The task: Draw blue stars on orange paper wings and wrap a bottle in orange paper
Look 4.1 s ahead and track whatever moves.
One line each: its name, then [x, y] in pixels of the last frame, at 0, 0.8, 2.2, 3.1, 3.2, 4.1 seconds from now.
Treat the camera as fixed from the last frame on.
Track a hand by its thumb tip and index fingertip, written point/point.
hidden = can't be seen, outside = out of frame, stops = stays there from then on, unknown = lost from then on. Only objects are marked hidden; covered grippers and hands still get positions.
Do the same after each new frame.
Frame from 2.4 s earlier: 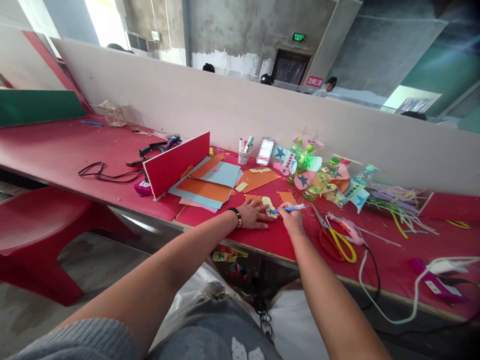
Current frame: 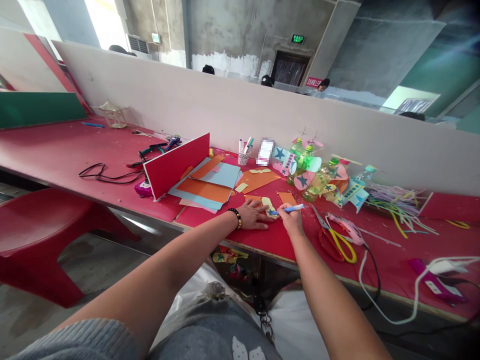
blue marker: [290, 209] [291, 208] [296, 208] [285, 209] [284, 210] [281, 212]
yellow paper wing with blue stars: [269, 206] hidden [269, 206] [270, 207] [270, 208] [267, 216]
right hand: [279, 209]/[279, 212] [279, 208]/[280, 212] [288, 202]/[286, 202] [277, 206]/[278, 201] [276, 208]/[278, 203] [278, 214]/[277, 206]

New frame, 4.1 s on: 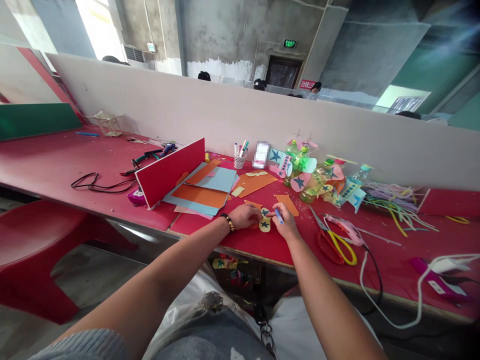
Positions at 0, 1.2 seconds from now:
left hand: [256, 222]/[260, 221] [270, 228]/[271, 224]
right hand: [275, 217]/[274, 209] [279, 214]/[283, 206]

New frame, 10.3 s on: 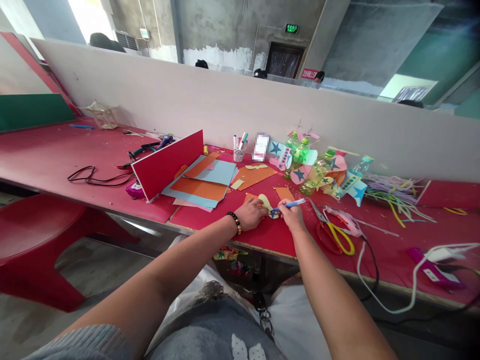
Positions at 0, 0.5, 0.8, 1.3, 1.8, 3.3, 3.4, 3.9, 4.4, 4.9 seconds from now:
blue marker: [292, 204] [292, 204] [292, 204] [297, 204] [305, 205] [297, 202] [296, 202] [309, 205] stops
yellow paper wing with blue stars: [268, 205] [268, 205] [268, 205] [269, 206] [269, 210] [269, 208] [270, 210] [259, 186] [261, 181] [263, 177]
left hand: [265, 216]/[268, 216] [265, 216]/[268, 216] [265, 216]/[268, 217] [265, 216]/[270, 217] [260, 202]/[261, 199] [272, 210]/[272, 202] [273, 211]/[271, 208] [264, 186]/[257, 186] unknown
right hand: [280, 205]/[279, 209] [279, 205]/[279, 208] [279, 205]/[279, 208] [285, 203]/[284, 206] [297, 195]/[293, 196] [284, 199]/[287, 196] [282, 199]/[285, 196] [298, 194]/[299, 196] stops

